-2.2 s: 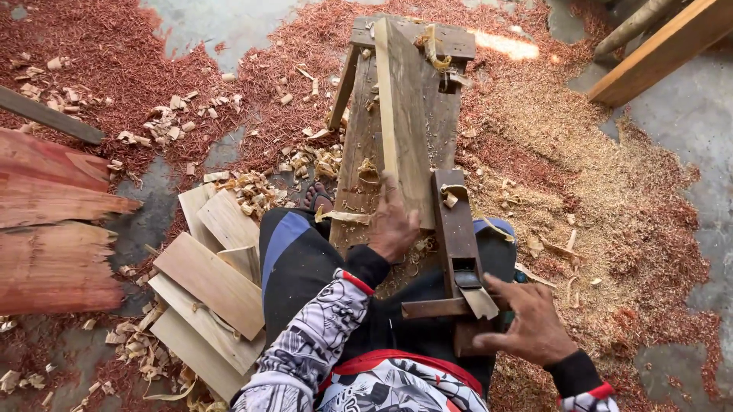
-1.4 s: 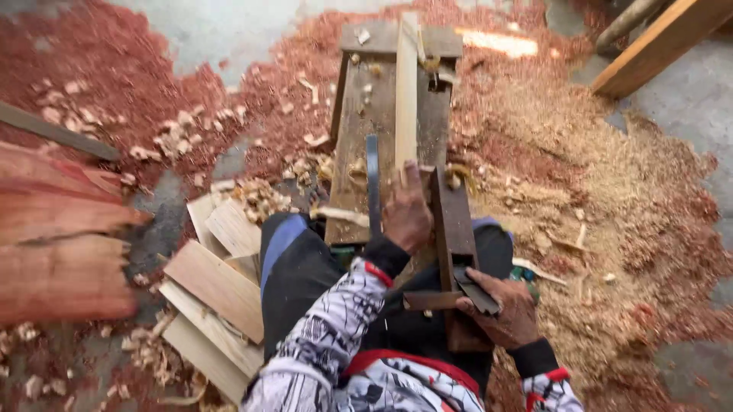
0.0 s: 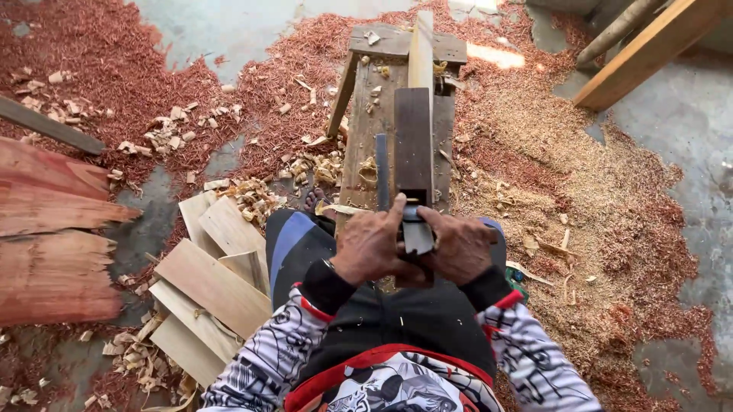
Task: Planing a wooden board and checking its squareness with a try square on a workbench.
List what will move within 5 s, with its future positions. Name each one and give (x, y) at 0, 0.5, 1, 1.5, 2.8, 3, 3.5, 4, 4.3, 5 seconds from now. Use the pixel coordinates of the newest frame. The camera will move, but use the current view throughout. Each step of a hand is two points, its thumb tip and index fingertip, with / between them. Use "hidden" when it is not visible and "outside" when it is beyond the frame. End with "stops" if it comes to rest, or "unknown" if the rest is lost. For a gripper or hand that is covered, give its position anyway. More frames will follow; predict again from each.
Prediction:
dark wooden hand plane: (415, 189) (422, 155) (418, 181) (412, 75) (415, 93) (418, 200) (407, 22) (413, 95) (415, 200) (405, 13)
left hand: (422, 273)/(398, 193) (409, 215)/(399, 160) (411, 249)/(398, 192) (411, 116)/(398, 81) (408, 140)/(393, 99) (399, 270)/(398, 220) (399, 48)/(388, 30) (402, 148)/(394, 109) (400, 263)/(397, 214) (399, 43)/(392, 24)
right hand: (400, 246)/(422, 210) (416, 208)/(426, 174) (408, 241)/(424, 203) (406, 113)/(419, 91) (406, 139)/(419, 114) (406, 263)/(422, 219) (398, 48)/(409, 34) (405, 142)/(416, 118) (400, 255)/(418, 216) (402, 54)/(416, 38)

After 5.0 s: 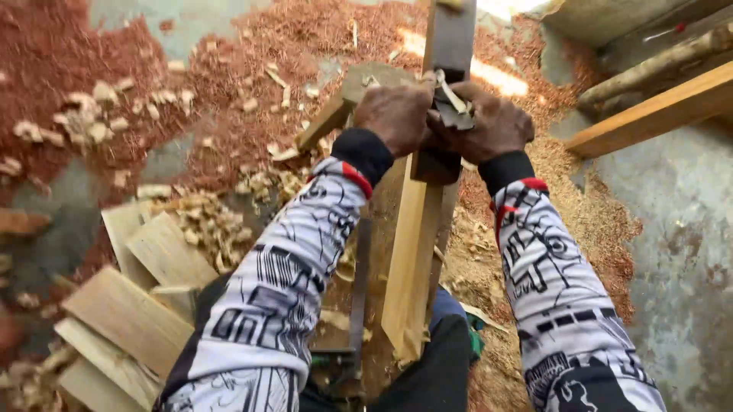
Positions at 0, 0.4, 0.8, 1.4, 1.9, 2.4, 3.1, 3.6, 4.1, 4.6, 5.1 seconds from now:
pale wooden board: (419, 217) (419, 217) (419, 217) (419, 217) (419, 217) (419, 217) (419, 217) (448, 263) (458, 394) outside outside
dark wooden hand plane: (447, 74) (451, 57) (444, 214) (430, 243) (453, 90) outside outside stops
metal try square: (360, 303) (360, 303) (360, 303) (360, 303) (360, 303) (360, 303) (361, 291) (329, 322) (276, 249) (396, 179) (414, 180)
left hand: (429, 114)/(425, 81) (422, 80)/(419, 71) (413, 226)/(416, 182) (402, 294)/(402, 261) (428, 124)/(417, 127) (114, 299)/(179, 259) (331, 339)/(345, 316) (321, 363)/(322, 339) (226, 289)/(232, 281) (368, 197)/(366, 194) (369, 191)/(365, 184)
right hand: (429, 126)/(452, 104) (434, 91)/(453, 69) (420, 233)/(440, 204) (422, 292)/(443, 266) (437, 137)/(448, 105) (429, 395)/(452, 349) outside/(461, 402) (380, 349)/(416, 332) outside/(442, 402) outside outside

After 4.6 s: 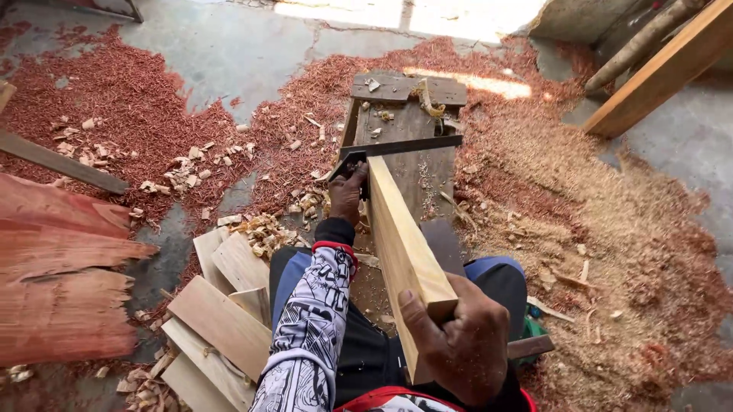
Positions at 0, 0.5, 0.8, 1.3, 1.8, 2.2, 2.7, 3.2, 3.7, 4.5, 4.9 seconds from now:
pale wooden board: (401, 240) (408, 223) (405, 222) (394, 217) (389, 222) (383, 232) (384, 236) (374, 227) (374, 174) (376, 178) (377, 184)
metal try square: (384, 150) (401, 152) (402, 154) (404, 156) (411, 169) (419, 190) (447, 227) (383, 139) (399, 141) (407, 144) (413, 146)
left hand: (364, 166)/(364, 167) (366, 165)/(363, 163) (367, 169)/(365, 169) (365, 177)/(362, 170) (368, 193)/(364, 185) (370, 221)/(372, 214) (369, 265)/(369, 249) (348, 163)/(347, 156) (365, 160)/(363, 153) (372, 164)/(369, 158) (370, 170)/(367, 161)
right hand: (406, 293)/(427, 273) (390, 286)/(420, 268) (386, 281)/(417, 263) (370, 280)/(396, 264) (372, 276)/(403, 269) (365, 276)/(401, 274) (369, 274)/(395, 269) (368, 274)/(402, 272) (368, 252)/(394, 230) (372, 249)/(400, 230) (367, 254)/(392, 238)

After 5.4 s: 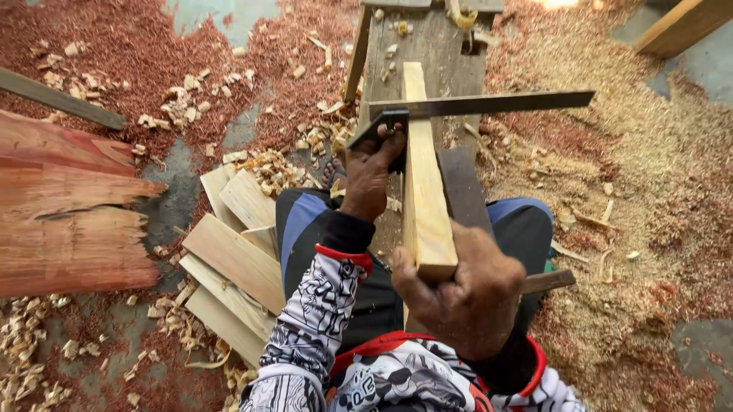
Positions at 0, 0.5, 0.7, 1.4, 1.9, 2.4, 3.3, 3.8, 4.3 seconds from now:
pale wooden board: (424, 177) (436, 85) (433, 84) (436, 80) (430, 89) stops
dark wooden hand plane: (465, 200) (465, 200) (465, 200) (465, 200) (465, 200) (473, 249) (445, 93) outside outside
metal try square: (456, 106) (461, 70) (414, 42) (412, 171) (412, 173) (403, 173) (402, 200) stops
left hand: (398, 137)/(395, 125) (409, 114)/(401, 104) (354, 115)/(346, 103) (382, 214)/(377, 203) (380, 248)/(395, 229) (402, 248)/(400, 222) (452, 193)/(417, 106) (457, 67)/(421, 8) (438, 17)/outside
right hand: (398, 250)/(426, 227) (423, 189)/(449, 189) (414, 198)/(441, 188) (425, 190)/(455, 136) (464, 278)/(467, 204) (470, 303)/(478, 254) (424, 161)/(447, 117) (431, 43)/(453, 9) (428, 8)/outside

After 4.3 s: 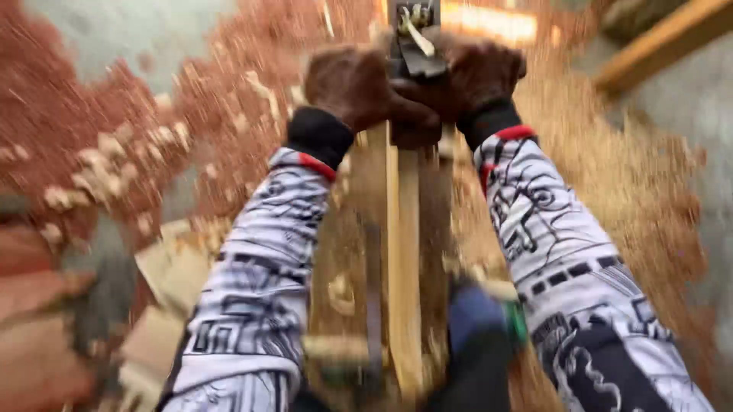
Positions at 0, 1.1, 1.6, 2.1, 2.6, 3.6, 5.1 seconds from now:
pale wooden board: (402, 212) (402, 212) (402, 212) (402, 212) (402, 212) (402, 212) outside
dark wooden hand plane: (415, 29) (405, 328) (416, 100) (424, 267) outside outside outside
metal try square: (373, 315) (373, 315) (373, 315) (373, 315) (378, 282) (294, 320) (389, 189)
left hand: (407, 178)/(387, 144) (434, 393)/(393, 299) (427, 155)/(396, 115) (440, 328)/(410, 239) (346, 361)/(349, 345) (290, 407)/(274, 389) (347, 239)/(343, 229)
right hand: (396, 181)/(428, 140) (397, 364)/(421, 303) (401, 136)/(425, 93) (414, 287)/(435, 241) outside outside/(424, 381) outside

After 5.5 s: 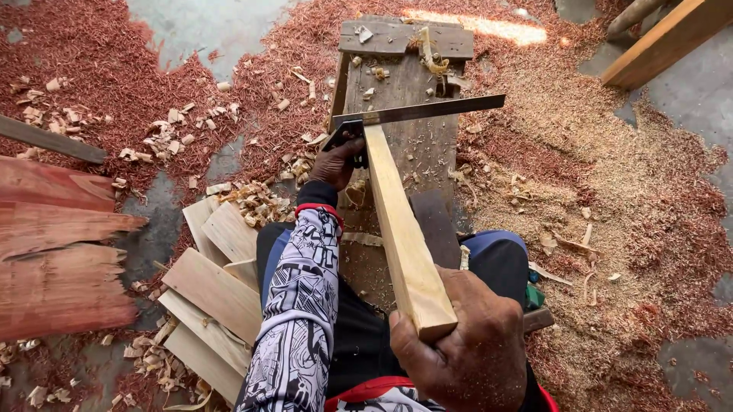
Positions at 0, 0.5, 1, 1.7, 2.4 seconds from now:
pale wooden board: (401, 229) (401, 217) (403, 213) (411, 218) (409, 218)
metal try square: (399, 114) (410, 119) (418, 130) (441, 158) (465, 189)
left hand: (358, 143)/(356, 135) (365, 150)/(364, 138) (371, 172)/(371, 158) (383, 212)/(387, 198) (390, 265)/(394, 249)
right hand: (399, 314)/(425, 265) (396, 293)/(421, 260) (393, 284)/(427, 272) (397, 282)/(438, 280) (399, 279)/(432, 280)

